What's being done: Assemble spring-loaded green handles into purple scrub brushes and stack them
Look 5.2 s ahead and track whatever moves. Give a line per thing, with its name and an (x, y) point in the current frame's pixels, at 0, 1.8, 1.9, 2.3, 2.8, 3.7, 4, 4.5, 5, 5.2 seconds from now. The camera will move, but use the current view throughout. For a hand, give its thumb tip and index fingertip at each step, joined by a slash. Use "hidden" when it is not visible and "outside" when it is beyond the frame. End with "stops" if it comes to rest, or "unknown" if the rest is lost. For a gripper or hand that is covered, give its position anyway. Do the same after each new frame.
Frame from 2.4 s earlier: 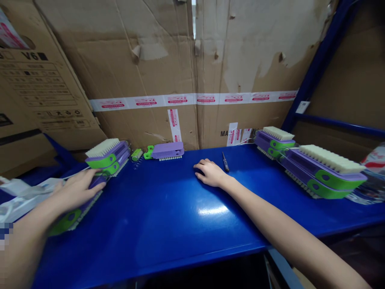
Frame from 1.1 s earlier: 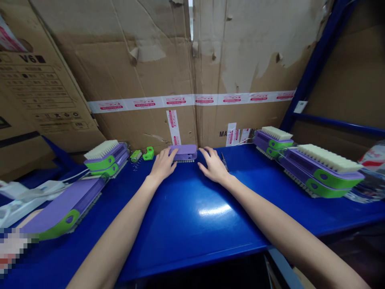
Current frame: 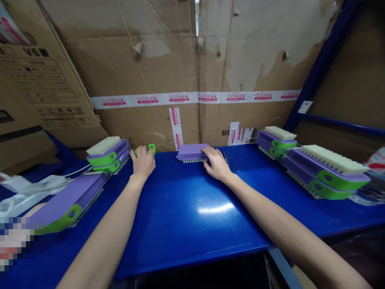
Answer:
purple scrub brush body: (193, 153) (193, 153) (193, 153) (193, 153) (192, 155) (193, 156) (193, 156) (188, 155) (179, 162) (179, 162)
green U-shaped handle: (151, 149) hidden (216, 148) (207, 153) (206, 156) (207, 157) (207, 156) (203, 152) (197, 158) (196, 159)
left hand: (153, 157)/(154, 149) (182, 156)/(184, 152) (180, 155)/(183, 148) (185, 162)/(185, 153) (185, 161)/(184, 158) (186, 162)/(186, 160) (186, 163)/(186, 160) (193, 167)/(186, 147) (191, 168)/(192, 152) (191, 168)/(191, 153)

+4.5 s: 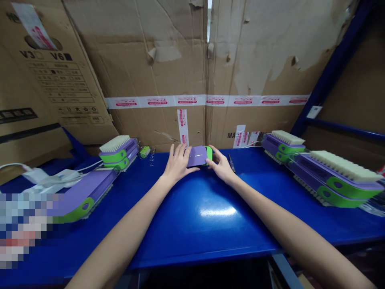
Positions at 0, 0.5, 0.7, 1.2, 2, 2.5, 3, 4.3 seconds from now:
purple scrub brush body: (195, 156) (186, 161) (186, 162) (188, 162) (197, 157) (200, 154) stops
green U-shaped handle: (209, 153) (204, 159) (203, 159) (204, 159) (206, 163) (212, 156) (213, 155) hidden
left hand: (199, 168)/(192, 148) (197, 168)/(199, 153) (197, 169)/(198, 153) (199, 170)/(199, 154) (194, 166)/(189, 149) (193, 163)/(188, 154) (188, 158)/(184, 150) (154, 155)/(150, 150)
right hand: (205, 159)/(208, 145) (201, 170)/(204, 150) (200, 171)/(204, 150) (199, 170)/(204, 150) (208, 156)/(213, 150) (216, 153)/(219, 145) (208, 162)/(207, 152) (207, 165)/(205, 157)

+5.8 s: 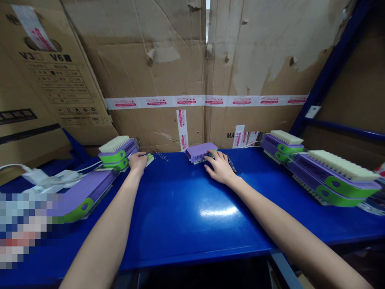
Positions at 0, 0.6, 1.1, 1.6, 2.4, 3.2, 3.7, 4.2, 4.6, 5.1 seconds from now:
purple scrub brush body: (201, 153) (201, 153) (203, 151) (205, 148) stops
metal coil spring: (161, 155) (161, 155) (161, 155) (161, 155) (161, 155) (184, 157) (195, 155) (215, 157) (222, 156) (223, 155)
small green plastic clip: hidden hidden (168, 154) (178, 161) (178, 167) hidden hidden (174, 169) stops
left hand: (148, 156)/(146, 153) (148, 152)/(148, 155) (167, 151)/(166, 152) (177, 157)/(176, 160) (176, 161)/(181, 162) (183, 163)/(180, 159) (187, 157)/(189, 152) (199, 165)/(199, 160) (203, 166)/(201, 156) (202, 167)/(203, 160)

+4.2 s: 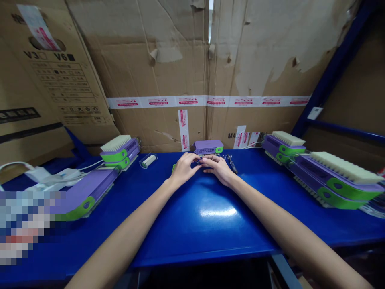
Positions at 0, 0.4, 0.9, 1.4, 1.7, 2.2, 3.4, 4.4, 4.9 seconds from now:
metal coil spring: (217, 157) (224, 157) (224, 155) (230, 154) (229, 154) (219, 157) (214, 162) (212, 167) (212, 168)
small green plastic clip: (174, 169) (174, 169) (174, 169) (178, 170) (179, 171) (198, 167) stops
left hand: (200, 165)/(200, 160) (204, 166)/(203, 156) (203, 167)/(204, 160) (185, 160)/(181, 159) (183, 166)/(177, 166) (199, 168)/(197, 160) (199, 168)/(201, 158) stops
right hand: (203, 160)/(203, 158) (203, 162)/(206, 161) (202, 163)/(206, 157) (207, 160)/(212, 155) (207, 161)/(212, 156) (202, 166)/(205, 159) (200, 166)/(202, 161) (201, 168)/(198, 162) (200, 169)/(198, 164)

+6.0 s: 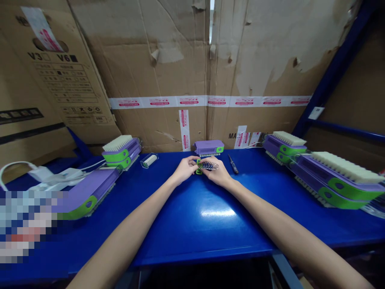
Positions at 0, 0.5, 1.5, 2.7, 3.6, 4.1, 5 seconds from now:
metal coil spring: (208, 166) (209, 166) (206, 163) (208, 157) (201, 158) (201, 157) (206, 152)

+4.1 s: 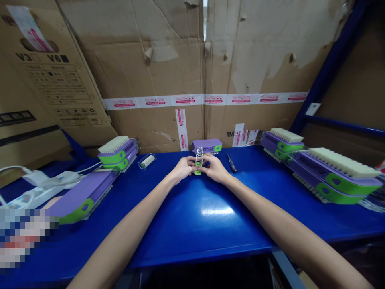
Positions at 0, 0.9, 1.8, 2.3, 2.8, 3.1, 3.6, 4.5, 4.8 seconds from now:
metal coil spring: (199, 157) (204, 151) (202, 151) (195, 149) (200, 152) (202, 157) (195, 155) (197, 160) (197, 161)

